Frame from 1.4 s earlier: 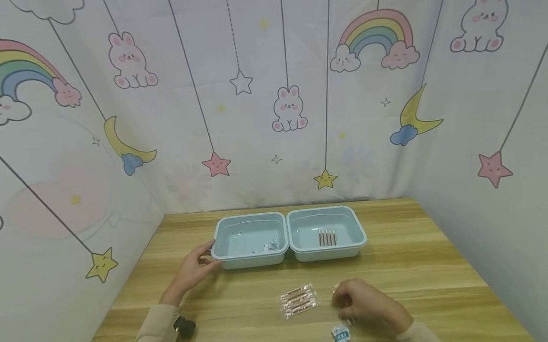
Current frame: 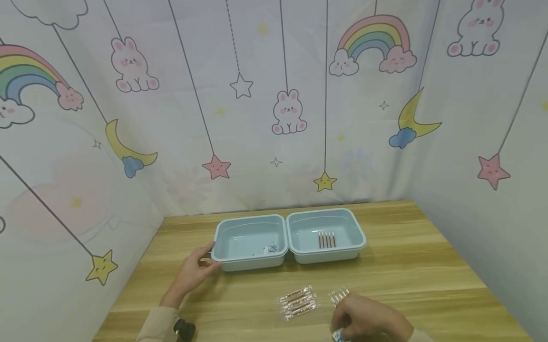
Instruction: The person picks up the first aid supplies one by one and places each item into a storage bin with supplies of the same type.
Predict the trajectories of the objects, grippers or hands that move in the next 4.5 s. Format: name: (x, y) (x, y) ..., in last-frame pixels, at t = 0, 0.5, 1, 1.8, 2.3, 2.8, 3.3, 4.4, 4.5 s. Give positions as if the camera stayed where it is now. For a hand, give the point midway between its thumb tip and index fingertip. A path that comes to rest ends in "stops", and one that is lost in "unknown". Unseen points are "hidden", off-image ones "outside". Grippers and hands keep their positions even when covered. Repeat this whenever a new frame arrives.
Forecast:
small blue and white packet: (339, 335) (339, 335) (337, 334) (326, 315) (314, 303) (307, 290) (299, 280) (285, 258) (283, 256)
right hand: (332, 333) (331, 332) (329, 327) (320, 305) (310, 294) (303, 282) (295, 272) (283, 253) (281, 251)

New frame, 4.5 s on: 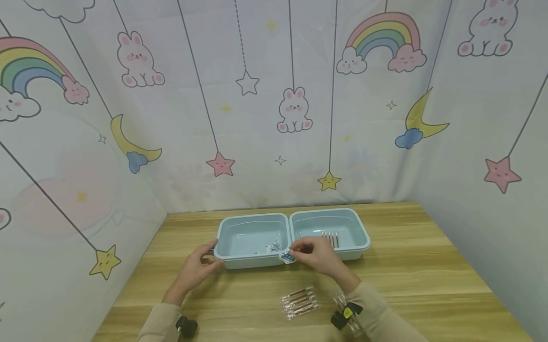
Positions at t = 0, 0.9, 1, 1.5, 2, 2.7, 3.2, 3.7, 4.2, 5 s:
small blue and white packet: (287, 256) (281, 247) (281, 247) (278, 244) (277, 242) (273, 247) stops
right hand: (285, 251) (279, 242) (279, 242) (277, 239) (276, 236) (277, 233) (278, 232) (287, 229) (298, 227) (336, 216)

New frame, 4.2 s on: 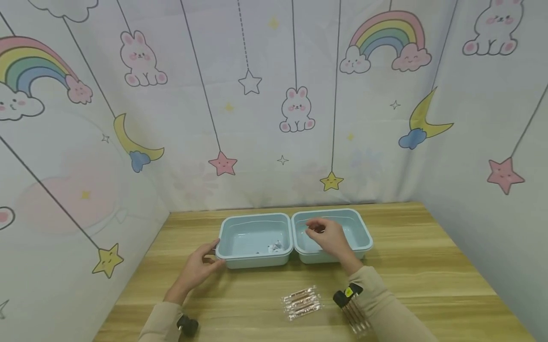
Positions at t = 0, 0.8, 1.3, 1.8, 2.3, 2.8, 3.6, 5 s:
left hand: (219, 248) (220, 248) (219, 248) (219, 248) (219, 248) (219, 248) (219, 244) (257, 262)
right hand: (301, 227) (339, 216) (355, 216) (364, 223) (365, 229) (361, 230) stops

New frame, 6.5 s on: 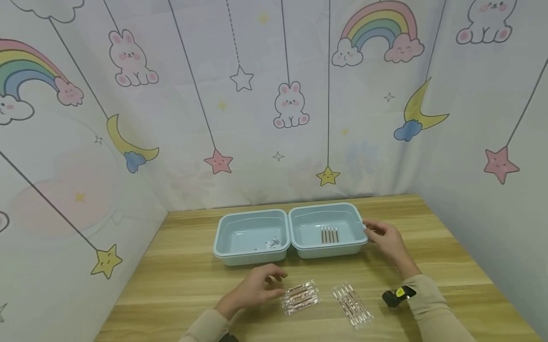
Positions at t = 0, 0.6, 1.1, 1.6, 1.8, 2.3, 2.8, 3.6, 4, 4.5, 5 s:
clear pack of brown cotton swabs: (300, 296) (300, 296) (301, 296) (301, 296) (299, 296) (300, 299) (300, 300) (300, 298) (301, 286) (304, 279) (304, 266)
left hand: (281, 282) (286, 291) (286, 296) (284, 296) (283, 297) (281, 296) (281, 296) (283, 294) (282, 284) (285, 276) (286, 267)

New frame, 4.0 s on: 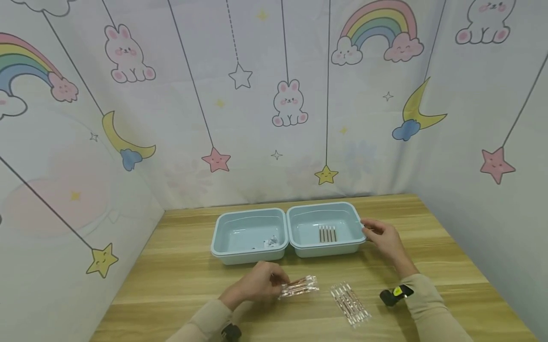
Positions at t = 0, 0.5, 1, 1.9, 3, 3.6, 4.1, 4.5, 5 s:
clear pack of brown cotton swabs: (299, 286) (302, 278) (302, 266) (302, 258) (307, 242) (306, 235) (308, 233) stops
left hand: (280, 283) (283, 276) (283, 266) (284, 260) (289, 245) (290, 238) (292, 234) stops

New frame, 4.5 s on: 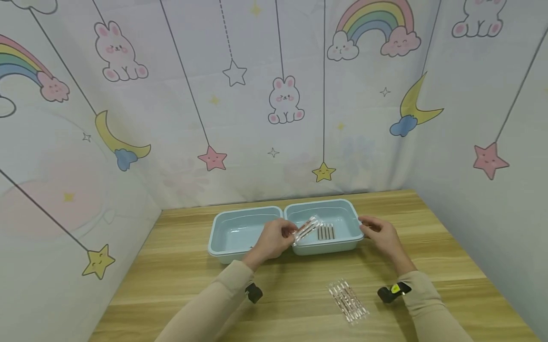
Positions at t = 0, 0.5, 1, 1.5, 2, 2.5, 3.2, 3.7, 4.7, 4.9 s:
left hand: (291, 232) (291, 231) (292, 231) (293, 229) (297, 231) (298, 233) (307, 239) (317, 253) (335, 281) (336, 285)

